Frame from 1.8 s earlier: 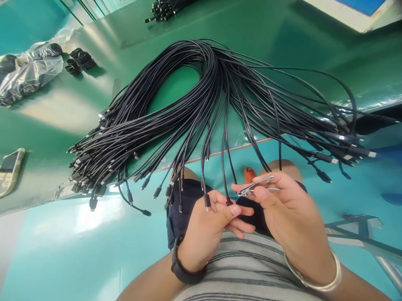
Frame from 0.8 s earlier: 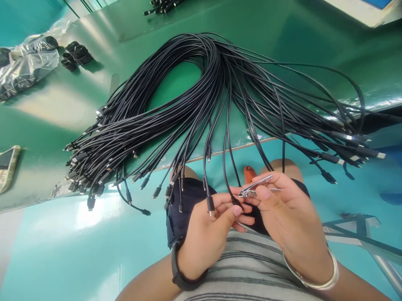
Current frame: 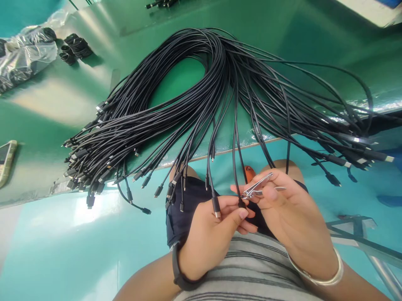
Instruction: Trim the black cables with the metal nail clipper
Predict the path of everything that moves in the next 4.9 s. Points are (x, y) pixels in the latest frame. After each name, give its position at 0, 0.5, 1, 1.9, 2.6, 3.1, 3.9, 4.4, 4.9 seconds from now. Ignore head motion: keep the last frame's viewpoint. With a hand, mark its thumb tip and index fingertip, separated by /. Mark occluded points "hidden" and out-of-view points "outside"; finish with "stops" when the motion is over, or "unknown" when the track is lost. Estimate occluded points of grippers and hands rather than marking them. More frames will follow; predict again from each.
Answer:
metal nail clipper: (256, 187) (296, 177) (302, 163) (254, 123) (247, 123) (247, 125) (248, 124) (245, 126) (248, 130)
small bunch of black cables: hidden (206, 158) (211, 143) (223, 117) (223, 118) (224, 118) (224, 121) (224, 124) (231, 134)
left hand: (251, 207)/(251, 206) (213, 195)/(206, 197) (210, 150)/(226, 155) (235, 133)/(241, 141) (236, 138)/(233, 144) (236, 139)/(235, 143) (239, 141)/(241, 145) (236, 143)/(241, 145) (242, 159)/(247, 164)
right hand: (263, 183)/(258, 185) (285, 182)/(290, 179) (295, 168)/(299, 160) (257, 115)/(257, 122) (246, 114)/(248, 125) (249, 114)/(249, 126) (249, 116)/(251, 125) (243, 116)/(246, 129) (250, 123)/(250, 130)

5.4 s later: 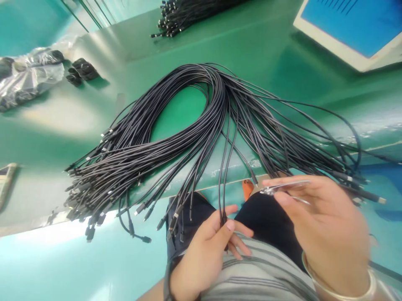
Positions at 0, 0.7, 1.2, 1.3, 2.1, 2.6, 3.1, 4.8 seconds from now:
metal nail clipper: (281, 187) (264, 211) (269, 208) (270, 210) (265, 220) (268, 213) (311, 201) (262, 225)
small bunch of black cables: (222, 180) (237, 191) (235, 191) (236, 192) (232, 191) (236, 192) (238, 196) (234, 197)
left hand: (236, 215)/(237, 210) (256, 228)/(252, 230) (248, 223)/(263, 229) (248, 225)/(266, 230) (262, 233)/(241, 234) (263, 234)/(256, 232) (266, 257)/(269, 256) (247, 240)/(262, 253)
right hand: (276, 188)/(277, 182) (266, 205)/(264, 208) (269, 204)/(270, 210) (271, 205)/(272, 211) (263, 219)/(267, 220) (272, 209)/(269, 211) (299, 204)/(305, 199) (262, 222)/(261, 224)

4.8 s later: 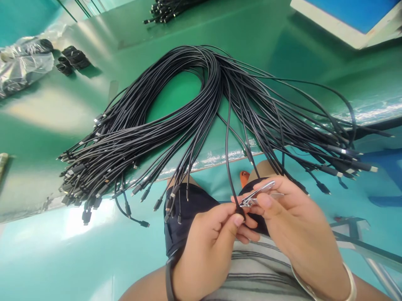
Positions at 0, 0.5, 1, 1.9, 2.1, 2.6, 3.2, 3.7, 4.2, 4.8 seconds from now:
metal nail clipper: (256, 195) (267, 195) (254, 188) (235, 178) (239, 183) (236, 186) (240, 185) (255, 185) (254, 185) (283, 180)
bunch of black cables: (188, 163) (188, 163) (198, 161) (214, 153) (215, 155) (213, 155) (213, 164) (218, 167) (218, 165) (220, 178)
left hand: (242, 212)/(256, 224) (251, 218)/(246, 213) (190, 183)/(198, 175) (228, 185)/(222, 184) (225, 181)/(225, 184) (219, 187)/(217, 180) (229, 200)/(228, 199) (244, 200)/(235, 195) (246, 200)/(236, 195) (245, 216)/(240, 218)
right hand: (256, 191)/(255, 195) (267, 194)/(264, 192) unknown

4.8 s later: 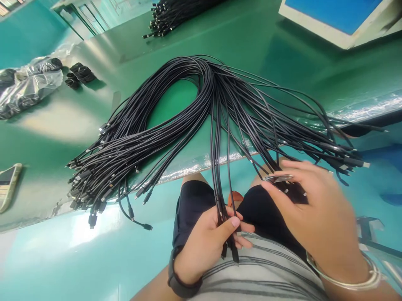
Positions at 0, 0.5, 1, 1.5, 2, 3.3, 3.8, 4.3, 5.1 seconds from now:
metal nail clipper: (276, 178) (256, 202) (256, 203) (257, 203) (263, 209) (278, 187) (248, 190) (235, 190) (239, 192)
bunch of black cables: (218, 180) (210, 182) (211, 181) (211, 184) (214, 183) (214, 179) (222, 176) (230, 163) (222, 153)
left hand: (242, 215)/(239, 218) (246, 220)/(240, 224) (252, 222)/(237, 225) (255, 227)/(238, 229) (261, 233)/(242, 220) (222, 197)/(237, 197) (240, 201)/(238, 205) (218, 201)/(218, 206) (222, 211)/(214, 202)
right hand: (264, 184)/(269, 180) (259, 202)/(257, 201) (258, 203)/(258, 202) (259, 198)/(259, 201) (268, 211)/(266, 207) (274, 188)/(278, 188) (244, 189)/(246, 189) (231, 192)/(232, 190) (237, 200)/(235, 196)

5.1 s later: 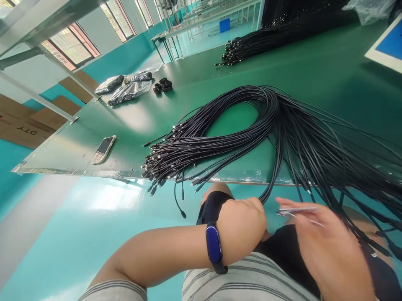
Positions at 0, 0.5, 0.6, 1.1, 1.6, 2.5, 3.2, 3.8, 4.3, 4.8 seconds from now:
metal nail clipper: (295, 211) (306, 232) (308, 210) (291, 214) (327, 180) (322, 213) (316, 219) (371, 220) (294, 206) (316, 177)
bunch of black cables: (276, 171) (275, 173) (275, 173) (258, 184) (272, 190) (276, 189) (267, 189) (282, 193) (273, 183) (271, 181)
right hand: (293, 217)/(288, 214) (320, 232)/(278, 218) (324, 207)/(298, 207) (298, 206)/(286, 211) (346, 166)/(328, 188) (318, 217)/(321, 210) (309, 220)/(316, 219) (334, 220)/(335, 217) (285, 202)/(290, 205) (300, 177)/(304, 182)

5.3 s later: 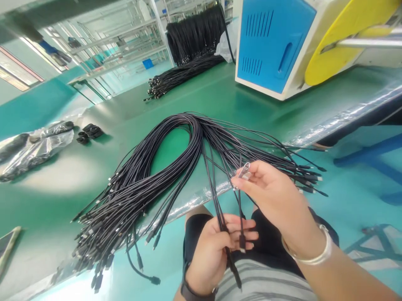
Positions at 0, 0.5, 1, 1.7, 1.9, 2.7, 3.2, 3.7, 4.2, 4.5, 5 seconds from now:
metal nail clipper: (242, 173) (230, 167) (239, 200) (239, 201) (241, 206) (241, 213) (241, 207) (241, 200) (242, 194) (242, 196) (238, 201)
left hand: (239, 247)/(243, 224) (244, 223)/(248, 227) (236, 213)/(238, 214) (236, 218)/(241, 218) (227, 223)/(239, 226) (223, 224)/(238, 233) (239, 228)/(239, 226) (225, 212)/(238, 214) (236, 211)/(236, 217) (235, 215)/(238, 218) (234, 218)/(241, 224)
right hand: (232, 177)/(239, 178) (225, 169)/(231, 167) (236, 204)/(239, 200) (235, 200)/(241, 200) (240, 210)/(241, 204) (238, 222)/(241, 210) (239, 215)/(241, 207) (239, 200)/(242, 199) (239, 195)/(244, 195) (240, 196)/(245, 197) (233, 205)/(237, 204)

